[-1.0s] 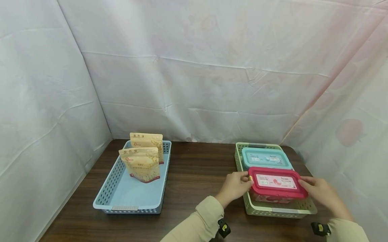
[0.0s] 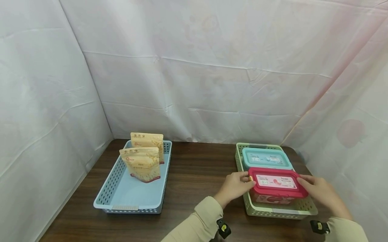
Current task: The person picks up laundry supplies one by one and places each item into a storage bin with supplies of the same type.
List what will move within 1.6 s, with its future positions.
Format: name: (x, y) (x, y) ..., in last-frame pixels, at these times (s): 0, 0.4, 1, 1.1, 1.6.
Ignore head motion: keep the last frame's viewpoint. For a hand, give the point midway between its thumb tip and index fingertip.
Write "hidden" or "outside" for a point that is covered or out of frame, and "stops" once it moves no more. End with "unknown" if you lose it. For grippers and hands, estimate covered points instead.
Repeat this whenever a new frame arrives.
left hand: (253, 179) (254, 176) (244, 168) (241, 166) unknown
right hand: (301, 178) (302, 174) (296, 168) (295, 167) unknown

